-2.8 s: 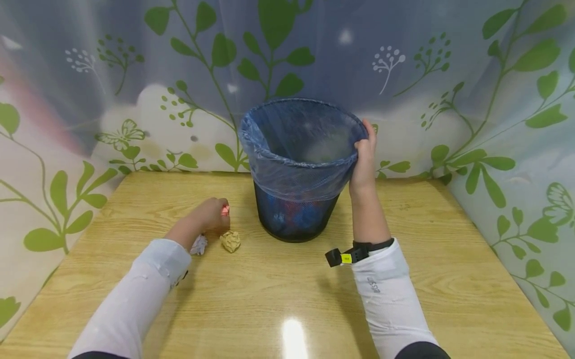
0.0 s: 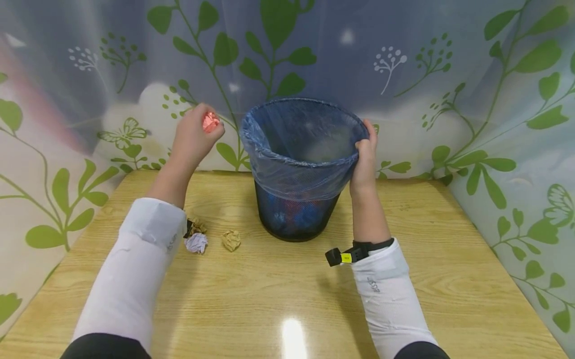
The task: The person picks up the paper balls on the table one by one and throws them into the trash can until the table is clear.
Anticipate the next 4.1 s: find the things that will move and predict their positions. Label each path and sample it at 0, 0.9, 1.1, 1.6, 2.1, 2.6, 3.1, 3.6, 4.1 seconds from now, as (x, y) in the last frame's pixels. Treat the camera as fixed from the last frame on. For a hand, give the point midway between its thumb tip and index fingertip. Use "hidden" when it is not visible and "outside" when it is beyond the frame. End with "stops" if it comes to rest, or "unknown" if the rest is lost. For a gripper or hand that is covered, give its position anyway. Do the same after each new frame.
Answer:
red crumpled paper ball: (210, 122) (254, 108) (267, 112) (289, 126) (296, 131) (289, 213) stops
left hand: (221, 127) (265, 112) (280, 116) (304, 132) (309, 121) (297, 106) (284, 108) (273, 117) (259, 132)

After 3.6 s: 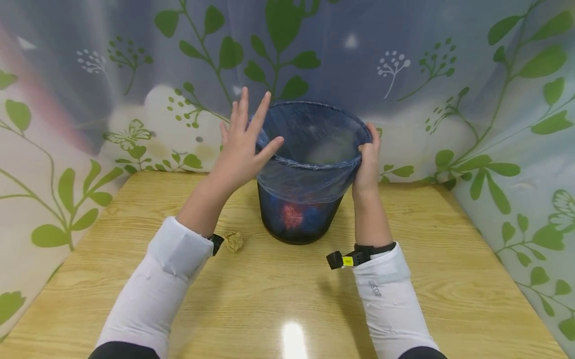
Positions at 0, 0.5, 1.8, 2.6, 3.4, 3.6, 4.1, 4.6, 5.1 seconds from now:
yellow-brown crumpled paper ball: (201, 227) (201, 227) (201, 227) (201, 227) (207, 229) (207, 228) (208, 222) (208, 215) (209, 206)
left hand: (277, 120) (263, 134) (216, 198) (216, 223) (216, 230) (216, 227) (217, 222) (217, 218) (217, 210)

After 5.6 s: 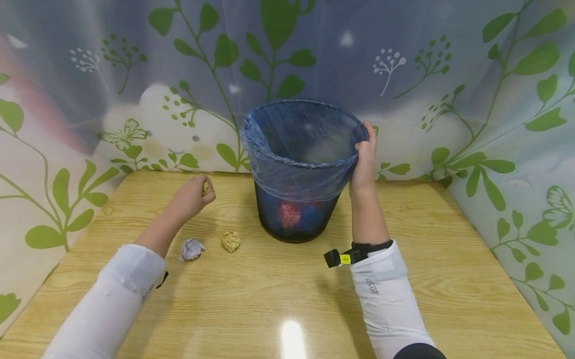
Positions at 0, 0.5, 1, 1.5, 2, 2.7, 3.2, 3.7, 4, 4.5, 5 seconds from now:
yellow-brown crumpled paper ball: (205, 187) (205, 162) (209, 130) (230, 109) (259, 103) (293, 115) (299, 126) (299, 127) (301, 130) hidden hidden
left hand: (216, 191) (216, 166) (224, 133) (243, 110) (271, 106) (303, 121) (308, 134) (310, 131) (312, 130) (315, 116) (307, 108)

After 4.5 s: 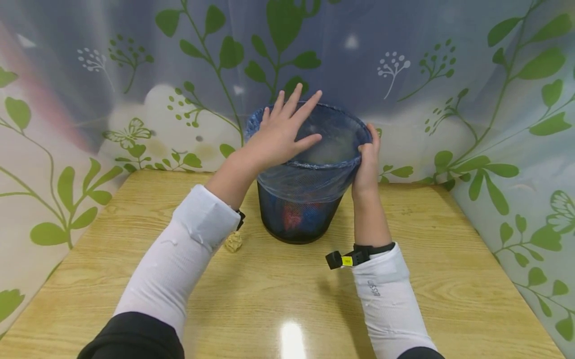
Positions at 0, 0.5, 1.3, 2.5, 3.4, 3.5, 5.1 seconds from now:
left hand: (319, 118) (311, 110) (292, 114) (238, 163) (229, 225) (229, 227) (224, 245)

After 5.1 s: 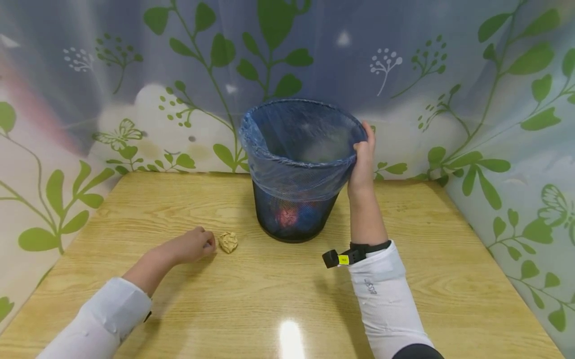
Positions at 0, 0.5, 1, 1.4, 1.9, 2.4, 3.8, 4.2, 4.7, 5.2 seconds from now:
pale lavender crumpled paper ball: hidden hidden (208, 226) (208, 212) (207, 196) (207, 169) (247, 112) (273, 110) (290, 123) (293, 126)
left hand: (219, 246) (221, 241) (218, 225) (218, 212) (218, 195) (219, 168) (261, 112) (285, 112) (302, 128) (305, 133)

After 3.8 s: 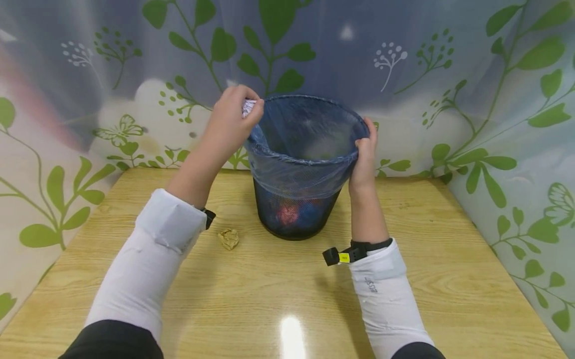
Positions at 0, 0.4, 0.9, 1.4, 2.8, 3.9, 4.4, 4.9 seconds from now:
pale lavender crumpled paper ball: (248, 108) (275, 106) (292, 119) (295, 123) (291, 207) stops
left hand: (263, 108) (287, 108) (304, 125) (307, 130) (260, 104) (235, 186) (245, 210) (251, 227)

